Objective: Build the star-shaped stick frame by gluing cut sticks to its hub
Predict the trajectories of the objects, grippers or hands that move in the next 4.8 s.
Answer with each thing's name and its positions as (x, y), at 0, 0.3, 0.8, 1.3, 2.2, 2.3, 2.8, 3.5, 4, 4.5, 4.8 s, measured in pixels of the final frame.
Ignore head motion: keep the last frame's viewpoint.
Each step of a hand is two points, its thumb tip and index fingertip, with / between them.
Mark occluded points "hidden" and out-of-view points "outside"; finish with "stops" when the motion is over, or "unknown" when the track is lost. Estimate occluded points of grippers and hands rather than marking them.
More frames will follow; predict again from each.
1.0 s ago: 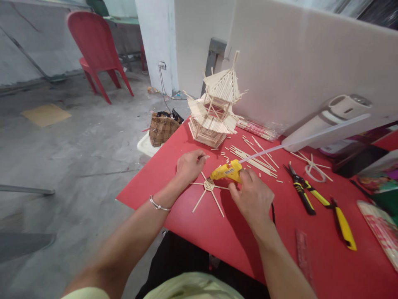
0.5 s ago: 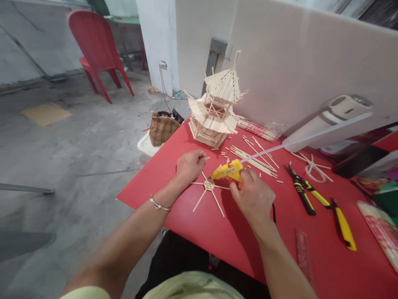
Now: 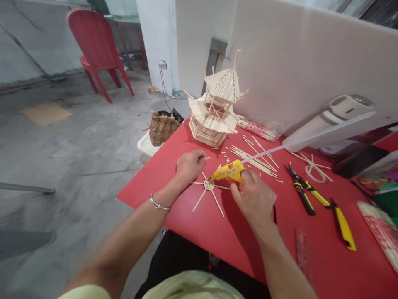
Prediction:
yellow hot glue gun: (231, 172) (229, 173) (229, 173) (229, 174) (230, 175) (231, 177) (232, 180) (232, 180) (232, 180) (235, 180) (238, 181)
right hand: (238, 181)/(241, 175) (236, 182)/(238, 176) (235, 183)/(237, 177) (236, 183)/(238, 178) (237, 184)/(239, 179) (238, 186)/(240, 181) (238, 189)/(241, 183) (238, 189)/(240, 182) (238, 189)/(241, 182) (242, 189)/(245, 184) (245, 191)/(248, 186)

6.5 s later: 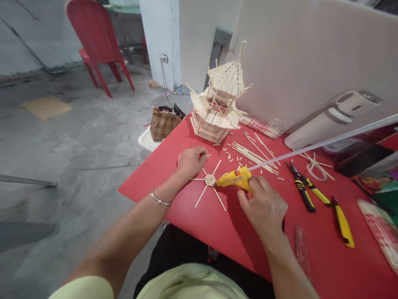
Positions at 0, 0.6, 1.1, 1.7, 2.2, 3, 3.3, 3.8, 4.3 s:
yellow hot glue gun: (239, 178) (240, 176) (242, 174) (242, 174) (242, 174) (241, 172) (239, 169) stops
right hand: (245, 187)/(247, 181) (245, 185)/(249, 179) (246, 184)/(251, 179) (247, 184)/(250, 179) (248, 184)/(250, 179) (246, 181)/(249, 175) (244, 179)/(247, 173) stops

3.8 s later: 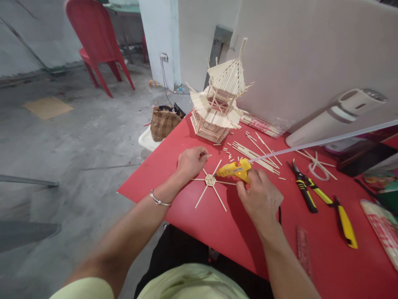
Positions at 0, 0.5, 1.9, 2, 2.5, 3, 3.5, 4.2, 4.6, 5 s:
yellow hot glue gun: (239, 169) (239, 170) (244, 169) (245, 169) (260, 176) (292, 194) (301, 202) stops
transparent pink ruler: (305, 254) (305, 254) (305, 254) (305, 254) (305, 254) (305, 254) (305, 254) (295, 268) (282, 238) (292, 240)
short wooden stick: (210, 155) (210, 155) (206, 152) (206, 151) (205, 150) (213, 152) (267, 190) (274, 190) (267, 196) hidden
left hand: (208, 156)/(207, 158) (207, 156)/(207, 158) (204, 150)/(202, 159) (205, 149)/(201, 159) (205, 150)/(204, 155) (213, 151)/(210, 158) (269, 190)/(257, 195) (276, 193)/(271, 188) (268, 199)/(258, 203) (270, 194)/(262, 200)
right hand: (245, 178)/(247, 174) (244, 178)/(247, 174) (239, 179)/(245, 177) (242, 181)/(244, 179) (256, 186)/(257, 184) (292, 207)/(291, 201) (303, 215)/(304, 213) (274, 248)/(274, 234) (260, 207)/(262, 209) (267, 205)/(269, 197)

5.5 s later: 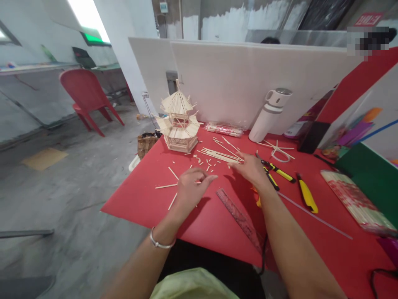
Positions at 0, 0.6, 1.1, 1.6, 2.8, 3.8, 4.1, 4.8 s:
transparent pink ruler: (238, 218) (230, 215) (187, 215) (182, 201) (188, 200) (188, 206) stops
left hand: (213, 177)/(208, 186) (194, 217)/(199, 218) (185, 226)/(183, 239) (189, 218)/(183, 204) (186, 209)/(186, 201) stops
right hand: (231, 164)/(234, 159) (232, 211)/(237, 217) (191, 201)/(195, 215) (186, 201)/(189, 213) (203, 186)/(197, 175) (203, 189)/(196, 182) stops

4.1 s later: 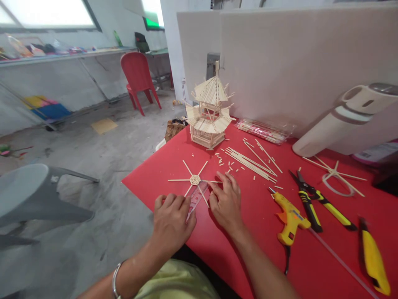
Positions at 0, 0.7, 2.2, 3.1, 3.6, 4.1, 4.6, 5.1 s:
transparent pink ruler: (193, 206) (193, 207) (192, 207) (192, 208) (192, 207) (207, 193) (273, 182) (259, 155)
left hand: (193, 209)/(192, 200) (193, 210)/(192, 200) (192, 211)/(192, 201) (192, 212)/(191, 201) (192, 212)/(191, 202) (203, 204)/(203, 193) (227, 204)/(227, 191) (189, 163)/(192, 163)
right hand: (215, 193)/(208, 182) (214, 193)/(206, 183) (214, 193)/(207, 183) (214, 193)/(207, 184) (214, 194)/(207, 184) (214, 187)/(212, 191) (275, 176)/(264, 168) (250, 144)/(249, 143)

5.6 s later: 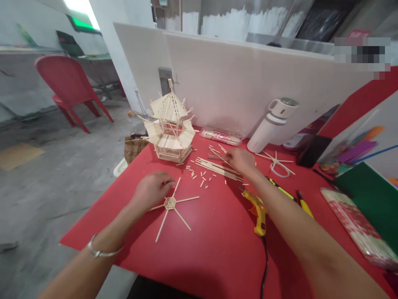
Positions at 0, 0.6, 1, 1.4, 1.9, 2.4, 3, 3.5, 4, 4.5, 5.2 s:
transparent pink ruler: (225, 162) (225, 155) (232, 177) (218, 200) (220, 198) (219, 199) (220, 199) (219, 199) (219, 199) (221, 197) (208, 223)
short wooden stick: hidden hidden (204, 172) (191, 163) (199, 162) (197, 165) (195, 163) (195, 164) (193, 164) (188, 171) (147, 207)
left hand: (174, 181)/(175, 185) (198, 183)/(200, 182) (202, 175)/(205, 179) (193, 160)/(189, 158) (205, 166)/(198, 158) (203, 167)/(193, 160) (201, 165)/(193, 158) (201, 166)/(192, 160) (198, 166)/(191, 161) (192, 171)/(192, 170) (150, 207)/(144, 222)
right hand: (227, 159)/(226, 158) (225, 150)/(226, 150) (228, 169)/(228, 168) (214, 187)/(212, 186) (216, 187)/(214, 187) (215, 189)/(213, 191) (215, 189)/(215, 191) (215, 189)/(214, 191) (214, 189)/(213, 188) (215, 188)/(214, 187) (201, 208)/(203, 206)

